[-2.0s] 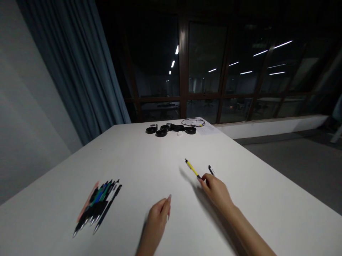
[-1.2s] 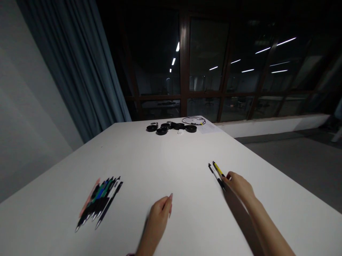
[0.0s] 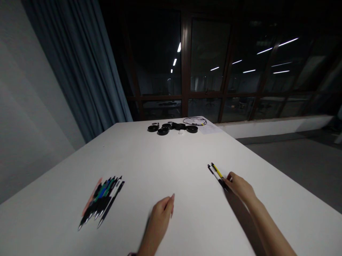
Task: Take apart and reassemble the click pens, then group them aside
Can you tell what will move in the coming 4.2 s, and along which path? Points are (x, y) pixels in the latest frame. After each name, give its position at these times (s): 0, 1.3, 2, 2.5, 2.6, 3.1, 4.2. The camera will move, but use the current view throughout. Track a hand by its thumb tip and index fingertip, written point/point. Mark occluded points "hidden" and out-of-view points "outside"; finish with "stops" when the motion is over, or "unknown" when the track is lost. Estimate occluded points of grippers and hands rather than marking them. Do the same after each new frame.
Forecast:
dark blue click pen barrel: (112, 203) (116, 194) (121, 197) (158, 193) (165, 194) stops
left hand: (174, 194)/(169, 212) (117, 197)/(114, 195) (119, 200)/(116, 205) (160, 187)/(160, 194) (167, 189)/(169, 195) (177, 194)/(180, 196) unknown
right hand: (225, 178)/(228, 181) (202, 186)/(204, 192) (202, 185)/(205, 192) (184, 190)/(182, 207) (180, 195)/(179, 215) (185, 190)/(186, 213) (180, 199)/(183, 213)

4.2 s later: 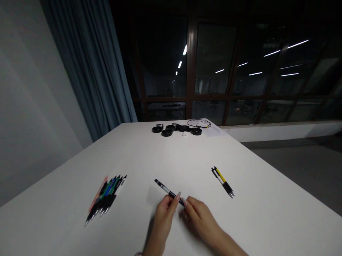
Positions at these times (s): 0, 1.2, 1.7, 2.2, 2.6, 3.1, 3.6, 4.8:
dark blue click pen barrel: (170, 193) (168, 192) (163, 191) (168, 196) (172, 201) (174, 199) stops
thin ink refill: hidden hidden (181, 199) (186, 189) (187, 190) (183, 195) (182, 197) (186, 194)
right hand: (183, 200)/(186, 215) (183, 200)/(181, 195) (183, 198)/(182, 205) (192, 189)/(194, 196) (194, 196)/(192, 196) (191, 202)/(186, 202) (188, 209)/(183, 208) (193, 200)/(188, 196)

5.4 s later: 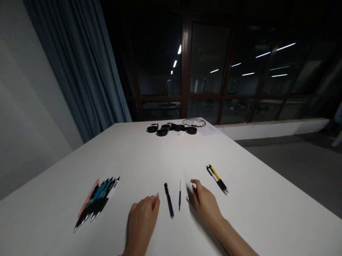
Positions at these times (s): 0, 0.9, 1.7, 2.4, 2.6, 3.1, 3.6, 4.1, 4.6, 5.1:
dark blue click pen barrel: (169, 200) (169, 200) (168, 195) (142, 189) (142, 189) (143, 190) (159, 191) (164, 200) (156, 199) (154, 200)
thin ink refill: (180, 196) (180, 196) (178, 190) (169, 197) (168, 198) (175, 192) (177, 196) hidden hidden hidden
left hand: (158, 197)/(157, 209) (160, 199)/(160, 208) (169, 200)/(168, 210) (147, 187)/(151, 190) (148, 186)/(152, 189) (151, 187)/(156, 190) (167, 192)/(170, 195) (170, 192)/(174, 206) (161, 190)/(165, 201) (159, 190)/(162, 200)
right hand: (196, 190)/(191, 183) (181, 205)/(172, 190) (186, 201)/(178, 188) (177, 198)/(172, 200) (177, 198)/(172, 201) (184, 189)/(180, 190) (183, 191)/(180, 190) (183, 190)/(180, 189) (187, 189)/(186, 184) (187, 196)/(182, 189)

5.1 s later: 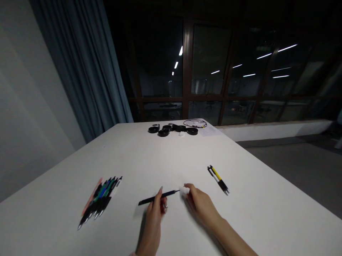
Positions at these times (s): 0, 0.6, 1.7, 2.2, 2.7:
left hand: (163, 188)/(165, 198) (164, 188)/(167, 199) (168, 188)/(170, 204) (169, 190)/(172, 204) unknown
right hand: (189, 195)/(184, 187) (185, 190)/(184, 188) (183, 192)/(182, 194) (185, 188)/(186, 199) (186, 187)/(187, 199)

